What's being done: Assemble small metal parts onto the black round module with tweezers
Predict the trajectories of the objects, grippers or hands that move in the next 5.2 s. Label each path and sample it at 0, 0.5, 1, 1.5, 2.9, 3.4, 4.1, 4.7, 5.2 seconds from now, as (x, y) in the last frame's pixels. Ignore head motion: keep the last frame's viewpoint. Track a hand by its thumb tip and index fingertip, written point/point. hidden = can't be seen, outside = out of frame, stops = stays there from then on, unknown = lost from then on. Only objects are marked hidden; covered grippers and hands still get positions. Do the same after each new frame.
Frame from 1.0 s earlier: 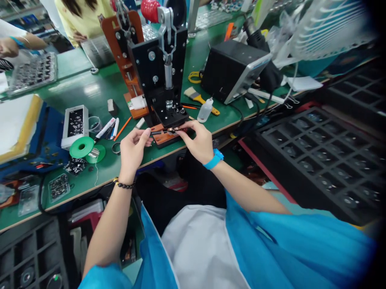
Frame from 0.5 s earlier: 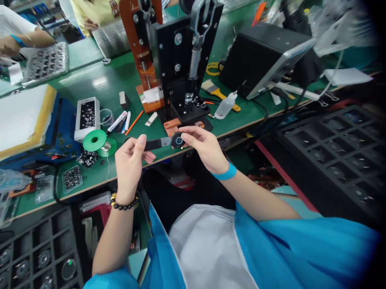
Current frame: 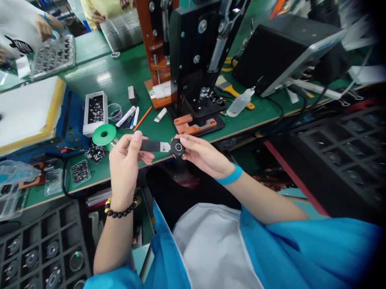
black round module with gold rim: (178, 148) (168, 147) (158, 143) hidden (162, 149) (162, 148) (160, 150) stops
flat black tool with metal tip: (154, 146) (148, 143) (149, 134) hidden (167, 151) (167, 152) (166, 156) stops
left hand: (140, 132)/(147, 142) (155, 147)/(146, 140) (161, 141)/(153, 133) (169, 153)/(163, 139) (164, 153)/(162, 142) (161, 154)/(160, 148) (161, 154)/(159, 142) stops
right hand: (180, 139)/(174, 137) (170, 142)/(163, 136) (165, 144)/(156, 120) (159, 142)/(153, 136) (174, 164)/(169, 157) (175, 165)/(168, 159) (176, 170)/(169, 166) (177, 171)/(168, 169) (176, 171)/(167, 170)

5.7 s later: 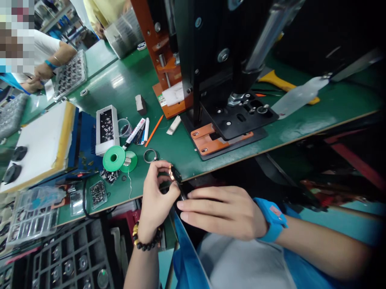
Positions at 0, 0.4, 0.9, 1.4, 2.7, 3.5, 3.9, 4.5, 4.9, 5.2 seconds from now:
black round module with gold rim: (173, 173) (174, 171) (175, 165) (167, 172) (169, 175) (171, 174) (156, 180) (164, 194) (172, 209) (174, 204)
flat black tool with metal tip: (182, 193) (184, 185) (189, 185) hidden (184, 148) (181, 149) (176, 151) stops
left hand: (173, 182)/(171, 167) (178, 178)/(172, 164) (181, 174)/(173, 170) (176, 176)/(166, 158) (174, 185)/(168, 179) (173, 183)/(166, 165) (152, 187)/(152, 167) (156, 199)/(159, 189) (165, 200)/(170, 198) (171, 203)/(174, 198)
right hand: (196, 220)/(185, 216) (197, 204)/(186, 202) (189, 188)/(180, 185) (187, 193)/(176, 189) (178, 178)/(171, 171) (173, 184)/(172, 170) (166, 192)/(161, 173) (171, 198)/(169, 190) (179, 211)/(173, 202) (191, 207)/(181, 195)

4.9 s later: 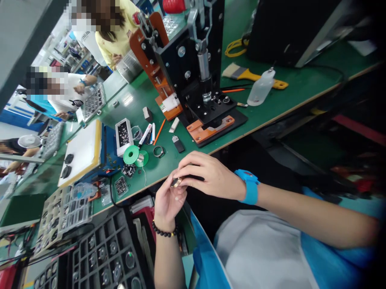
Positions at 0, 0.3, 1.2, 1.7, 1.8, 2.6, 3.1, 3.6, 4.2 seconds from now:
black round module with gold rim: (176, 182) (178, 178) (188, 197) (189, 196) (191, 197) (192, 191) (171, 168) (170, 165) (165, 166)
translucent plastic squeeze bottle: (261, 88) (261, 88) (261, 88) (261, 88) (261, 88) (261, 88) (261, 88) (261, 88) (247, 81)
left hand: (171, 177)/(175, 177) (176, 179)/(177, 175) (195, 208)/(183, 189) (193, 202)/(182, 189) (193, 203)/(183, 189) (195, 198)/(186, 185) (167, 172)/(167, 160) (165, 161)/(163, 155) (173, 167)/(159, 158)
right hand: (180, 180)/(176, 175) (189, 177)/(181, 170) (194, 190)/(186, 185) (194, 194)/(185, 189) (195, 194)/(186, 190) (195, 192)/(187, 186) (176, 171)/(174, 165) (221, 171)/(215, 165) (245, 90)/(246, 74)

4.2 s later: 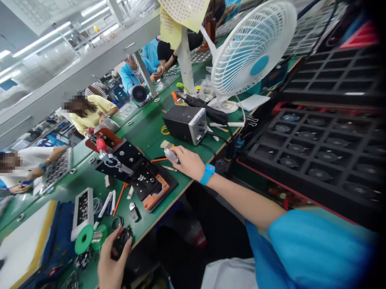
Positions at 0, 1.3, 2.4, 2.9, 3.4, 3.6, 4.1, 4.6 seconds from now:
thin metal tweezers: (169, 168) (179, 171) (136, 234) stops
left hand: (130, 239)/(120, 227) (131, 238)/(123, 228) (133, 249)/(128, 228) (132, 248)/(128, 229) (132, 249)/(127, 229) (133, 249)/(127, 230) (133, 248)/(126, 230) (131, 250)/(126, 232)
right hand: (172, 161)/(170, 152) (184, 168)/(185, 170) (142, 231)/(136, 232) (141, 232)/(136, 234) (141, 231)/(137, 232) (138, 231)/(139, 232) (138, 232)/(140, 229) (137, 230)/(146, 229)

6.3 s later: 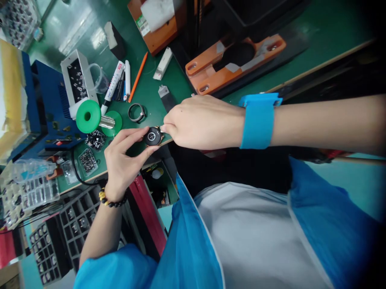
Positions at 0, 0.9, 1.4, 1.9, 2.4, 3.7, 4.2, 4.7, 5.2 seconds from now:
black round module with gold rim: (153, 136) (150, 135) (142, 136) (143, 136) (144, 137) (146, 135) (143, 138) (127, 141) (125, 137)
thin metal tweezers: (163, 132) (159, 130) (155, 121) (148, 130) (146, 131) (148, 129) (146, 129) (153, 131) outside
left hand: (157, 149)/(148, 128) (155, 147)/(145, 123) (148, 149)/(138, 126) (149, 149)/(135, 128) (149, 150)/(137, 129) (150, 149)/(138, 127) (152, 147)/(138, 131) (139, 140)/(131, 137) (139, 139)/(131, 122)
right hand: (165, 129)/(179, 132) (166, 122)/(177, 132) (163, 125)/(163, 131) (151, 134)/(143, 135) (152, 134)/(144, 136) (150, 132)/(143, 133) (151, 133)/(144, 132) (153, 135)/(145, 135) outside

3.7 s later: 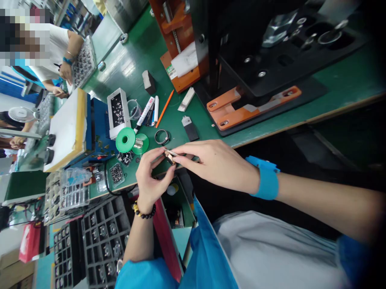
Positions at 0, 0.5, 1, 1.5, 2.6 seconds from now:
black round module with gold rim: (170, 157) (168, 160) (154, 161) (156, 160) (152, 158)
thin metal tweezers: (174, 153) (172, 153) (179, 157) (327, 46) hidden
left hand: (173, 169)/(165, 151) (174, 167)/(164, 154) (165, 161)/(158, 158) (168, 163)/(163, 149) (148, 155)/(159, 152)
right hand: (176, 157)/(168, 156) (176, 158)/(169, 154) (179, 161)/(172, 159) (338, 54)/(334, 43) (322, 59)/(311, 54)

